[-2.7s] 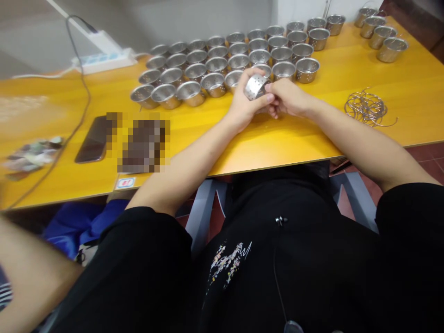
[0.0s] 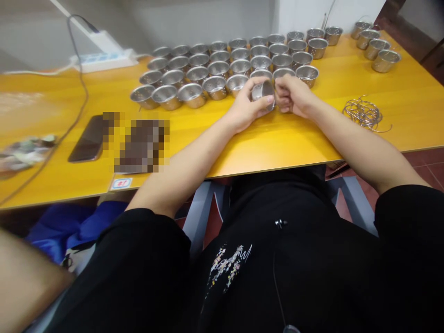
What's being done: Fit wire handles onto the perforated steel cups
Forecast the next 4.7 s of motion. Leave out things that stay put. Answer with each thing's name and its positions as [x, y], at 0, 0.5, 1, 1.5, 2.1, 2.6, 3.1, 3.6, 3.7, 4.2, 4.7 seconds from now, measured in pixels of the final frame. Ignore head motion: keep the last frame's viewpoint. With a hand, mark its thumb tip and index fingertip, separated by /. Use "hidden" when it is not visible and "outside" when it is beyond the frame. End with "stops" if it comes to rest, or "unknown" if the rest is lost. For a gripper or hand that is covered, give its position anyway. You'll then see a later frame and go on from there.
perforated steel cup: [264, 96] [271, 103] [272, 106] [268, 101] stops
left hand: [275, 100]/[268, 84] [279, 121]/[272, 92] [279, 130]/[279, 93] [277, 124]/[274, 84] [276, 125]/[276, 86] [278, 128]/[276, 89] [278, 127]/[278, 91] stops
right hand: [264, 78]/[283, 91] [279, 60]/[289, 85] [273, 66]/[284, 90] [266, 66]/[285, 87] [265, 75]/[280, 97] [263, 84]/[283, 97] [262, 83]/[282, 97] [264, 84]/[281, 101] [262, 84]/[280, 100] [263, 84]/[282, 101] [262, 88]/[283, 103]

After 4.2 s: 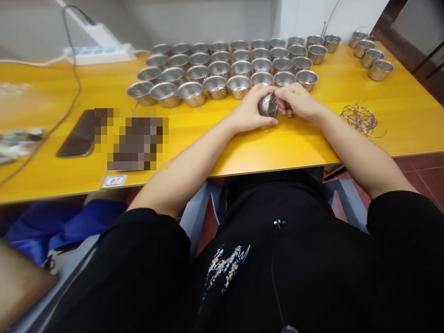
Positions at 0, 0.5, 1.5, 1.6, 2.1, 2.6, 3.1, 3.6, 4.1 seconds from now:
curved wire handle: [273, 94] [272, 96] hidden hidden hidden hidden [268, 95] [266, 104] [266, 101]
right hand: [265, 86]/[282, 103] [263, 90]/[283, 105] [273, 107]/[285, 114] [272, 106]/[286, 114] [273, 106]/[285, 112] [268, 104]/[286, 109] [266, 92]/[275, 94] [265, 109]/[276, 103] [265, 102]/[276, 101]

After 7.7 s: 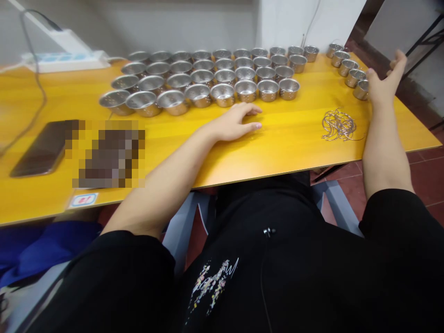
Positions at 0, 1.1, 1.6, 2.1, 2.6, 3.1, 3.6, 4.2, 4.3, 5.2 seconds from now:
perforated steel cup: [289, 89] hidden [249, 103] [260, 118] [260, 119] [261, 119] [261, 118] [261, 119] [261, 118] [266, 125]
curved wire handle: hidden hidden hidden hidden hidden hidden [336, 112] [337, 103] [337, 99] [271, 103]
left hand: [260, 128]/[260, 113] [262, 129]/[261, 105] [270, 125]/[259, 87] [270, 135]/[264, 110] [268, 137]/[264, 112] [267, 137]/[265, 112] [268, 137]/[265, 112] [268, 137]/[266, 111] [268, 137]/[265, 112] [269, 147]/[271, 115]

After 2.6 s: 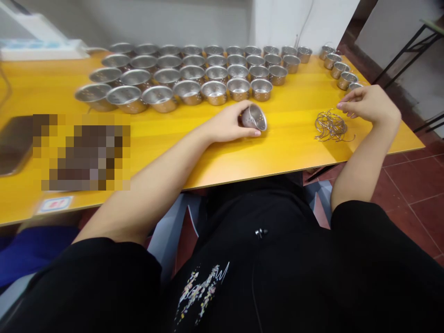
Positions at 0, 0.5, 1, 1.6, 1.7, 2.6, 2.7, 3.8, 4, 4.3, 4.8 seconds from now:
perforated steel cup: [253, 118] [254, 119] [254, 118] [254, 119] [254, 118] [259, 125] stops
curved wire handle: hidden hidden [329, 114] [329, 105] [330, 100] [264, 103] [265, 96] [261, 104] [260, 112] stops
left hand: [261, 137]/[257, 111] [261, 137]/[258, 111] [261, 137]/[259, 111] [262, 138]/[259, 111] [262, 137]/[259, 111] [263, 147]/[265, 115] [263, 142]/[264, 110] [260, 114]/[252, 112] stops
right hand: [336, 109]/[341, 109] [329, 113]/[327, 113] [327, 116]/[328, 115] [334, 105]/[337, 103] [336, 101]/[340, 99] [257, 103]/[270, 102] [261, 99]/[273, 98] [253, 107]/[265, 107] [252, 114]/[264, 111] [255, 117]/[264, 113] [254, 121]/[263, 115]

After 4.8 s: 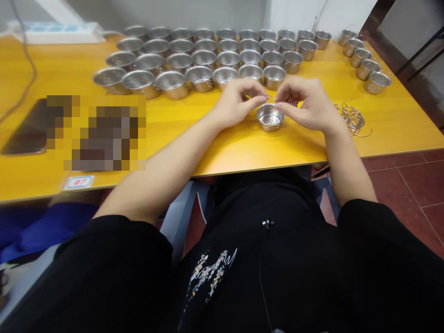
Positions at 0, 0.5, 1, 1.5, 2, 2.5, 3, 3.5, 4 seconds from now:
perforated steel cup: [270, 117] [270, 117] [267, 115] [267, 114] [268, 113] [271, 117] [272, 117] [273, 114] [267, 107]
curved wire handle: [271, 103] [271, 105] [271, 105] [271, 107] [271, 106] [273, 111] [272, 108] [273, 102] [271, 96]
left hand: [269, 102]/[265, 100] [270, 102]/[265, 102] [268, 103]/[265, 102] [267, 104]/[265, 103] [269, 101]/[264, 94] [270, 105]/[268, 96] [266, 103]/[267, 96] [264, 98]/[261, 88] [265, 86]/[256, 79]
right hand: [266, 110]/[275, 105] [265, 114]/[275, 109] [266, 116]/[276, 113] [270, 120]/[274, 118] [269, 116]/[281, 118] [273, 117]/[278, 113] [276, 113]/[278, 111] [273, 105]/[276, 106] [270, 98]/[277, 93]

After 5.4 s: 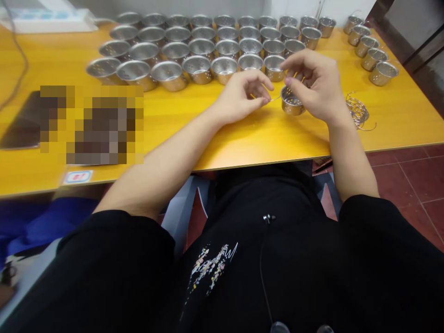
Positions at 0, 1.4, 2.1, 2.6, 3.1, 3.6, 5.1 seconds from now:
perforated steel cup: [293, 99] [294, 103] [283, 104] [284, 104] [283, 105] [285, 109] [284, 111]
curved wire handle: [279, 96] [279, 101] [285, 98] [287, 93] [286, 97] [286, 104] [281, 102]
left hand: [275, 104]/[276, 91] [272, 108]/[276, 92] [272, 104]/[273, 90] [272, 106]/[272, 91] [272, 109]/[274, 93] [273, 115]/[275, 109] [271, 123]/[271, 109]
right hand: [277, 89]/[274, 69] [279, 91]/[283, 82] [281, 89]/[292, 81] [283, 77]/[287, 73] [282, 81]/[294, 76] [283, 91]/[291, 80] [282, 99]/[288, 102]

